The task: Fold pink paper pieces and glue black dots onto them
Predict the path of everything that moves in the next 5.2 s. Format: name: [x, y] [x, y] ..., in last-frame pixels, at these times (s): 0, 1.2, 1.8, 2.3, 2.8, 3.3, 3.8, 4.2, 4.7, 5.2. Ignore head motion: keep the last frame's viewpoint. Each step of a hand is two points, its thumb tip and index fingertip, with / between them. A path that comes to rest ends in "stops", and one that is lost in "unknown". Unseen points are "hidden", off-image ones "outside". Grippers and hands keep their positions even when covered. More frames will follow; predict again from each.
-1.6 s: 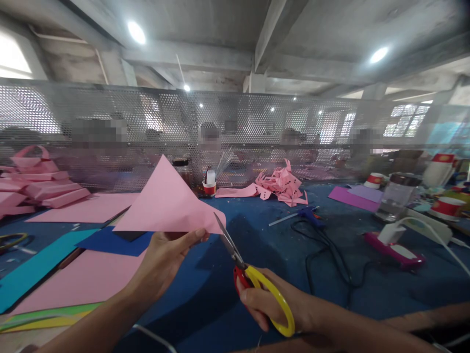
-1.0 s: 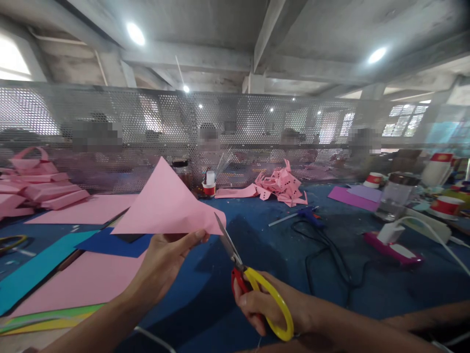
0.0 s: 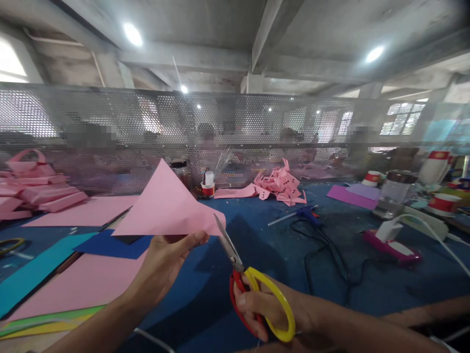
creased pink paper square: [166, 207] [166, 214] [153, 216] [136, 219] [199, 205] [221, 211] [240, 261] [243, 280] [246, 288] [246, 289]
red and yellow handled scissors: [248, 279] [220, 298] [102, 274] [110, 271] stops
right hand: [237, 306]/[259, 329] [199, 341]/[217, 333] [102, 285]/[117, 270] [163, 221]/[157, 219] [238, 220]/[234, 207] [263, 192]/[270, 206] [260, 211]/[264, 222] [255, 235]/[262, 242] [252, 229]/[259, 238] [245, 227]/[251, 234]

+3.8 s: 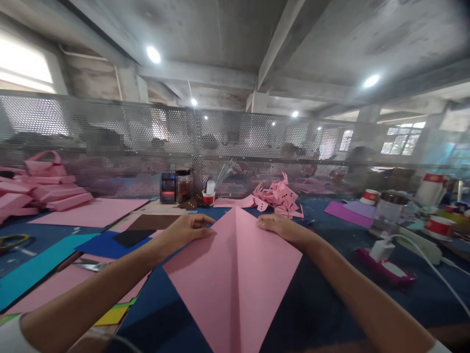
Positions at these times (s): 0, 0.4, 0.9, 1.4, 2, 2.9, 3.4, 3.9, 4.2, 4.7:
creased pink paper square: [235, 270] [237, 291] [239, 299] [239, 300] stops
left hand: [217, 231]/[218, 225] [216, 254]/[219, 246] [230, 261]/[236, 249] [229, 264]/[235, 249] [228, 265]/[234, 248] stops
right hand: [257, 222]/[260, 233] [252, 245]/[258, 254] [249, 239]/[255, 249] [242, 237]/[247, 245] [242, 239]/[247, 245] stops

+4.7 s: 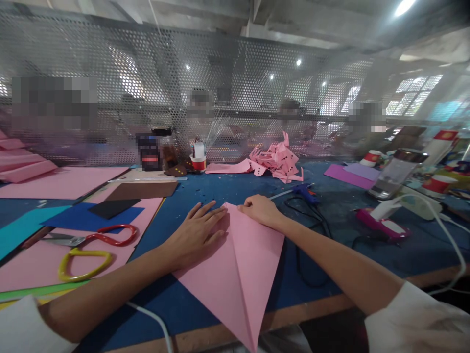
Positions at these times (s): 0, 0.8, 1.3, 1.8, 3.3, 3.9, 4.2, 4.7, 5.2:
left hand: [225, 233]/[230, 213] [225, 237]/[229, 218] [225, 238]/[230, 218] [226, 243]/[231, 222] [224, 242]/[230, 221] [226, 245]/[230, 223] stops

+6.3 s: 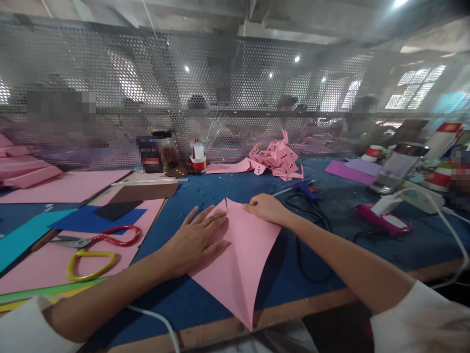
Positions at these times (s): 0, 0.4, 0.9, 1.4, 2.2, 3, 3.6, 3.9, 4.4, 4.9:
creased pink paper square: [235, 253] [233, 251] [233, 251] [233, 248] [233, 246] [233, 248] [233, 246] [236, 240] [235, 253] [236, 253]
flat pink paper sheet: [81, 251] [81, 251] [81, 251] [81, 251] [81, 251] [81, 251] [81, 251] [81, 251] [81, 251] [138, 235]
right hand: [243, 206]/[251, 213] [245, 207]/[251, 211] [245, 208]/[251, 213] [245, 206]/[251, 210] [247, 206]/[254, 212] [250, 209]/[255, 214] [251, 208]/[257, 213] [253, 205]/[258, 208] [168, 245]/[169, 241] [170, 248]/[170, 247]

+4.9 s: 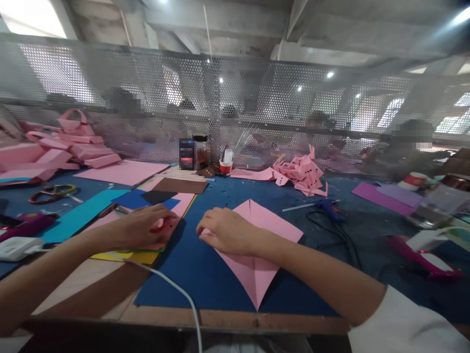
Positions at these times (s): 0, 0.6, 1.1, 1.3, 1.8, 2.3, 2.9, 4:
red and yellow handled scissors: [123, 213] hidden hidden hidden [155, 215] [157, 220] [160, 223] [142, 221]
flat pink paper sheet: [167, 222] [167, 222] [170, 217] [171, 215] [172, 215] [183, 203] [200, 190] [361, 169]
left hand: [167, 237]/[176, 221] [159, 221]/[169, 222] [166, 220]/[166, 221] [163, 216]/[164, 217] [161, 214]/[160, 214] [171, 239]/[172, 219] [170, 229]/[175, 225] [196, 205]/[198, 201]
right hand: [201, 236]/[200, 236] [205, 237]/[203, 240] [203, 234]/[201, 236] [193, 226]/[191, 227] [175, 212]/[165, 211] [183, 196]/[184, 202] [211, 182]/[201, 172] [365, 186]/[371, 190]

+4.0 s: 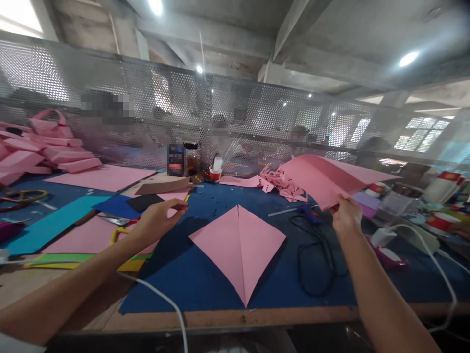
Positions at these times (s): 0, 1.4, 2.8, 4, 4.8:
flat pink paper sheet: [332, 177] [339, 209] [356, 199] stops
left hand: [187, 210]/[188, 207] [198, 219]/[200, 217] [227, 242]/[234, 230] [230, 249]/[238, 234] [229, 233]/[235, 234]
right hand: [336, 192]/[341, 196] [291, 189]/[288, 193] [257, 215]/[257, 217] [260, 223]/[258, 219] [260, 223]/[260, 219]

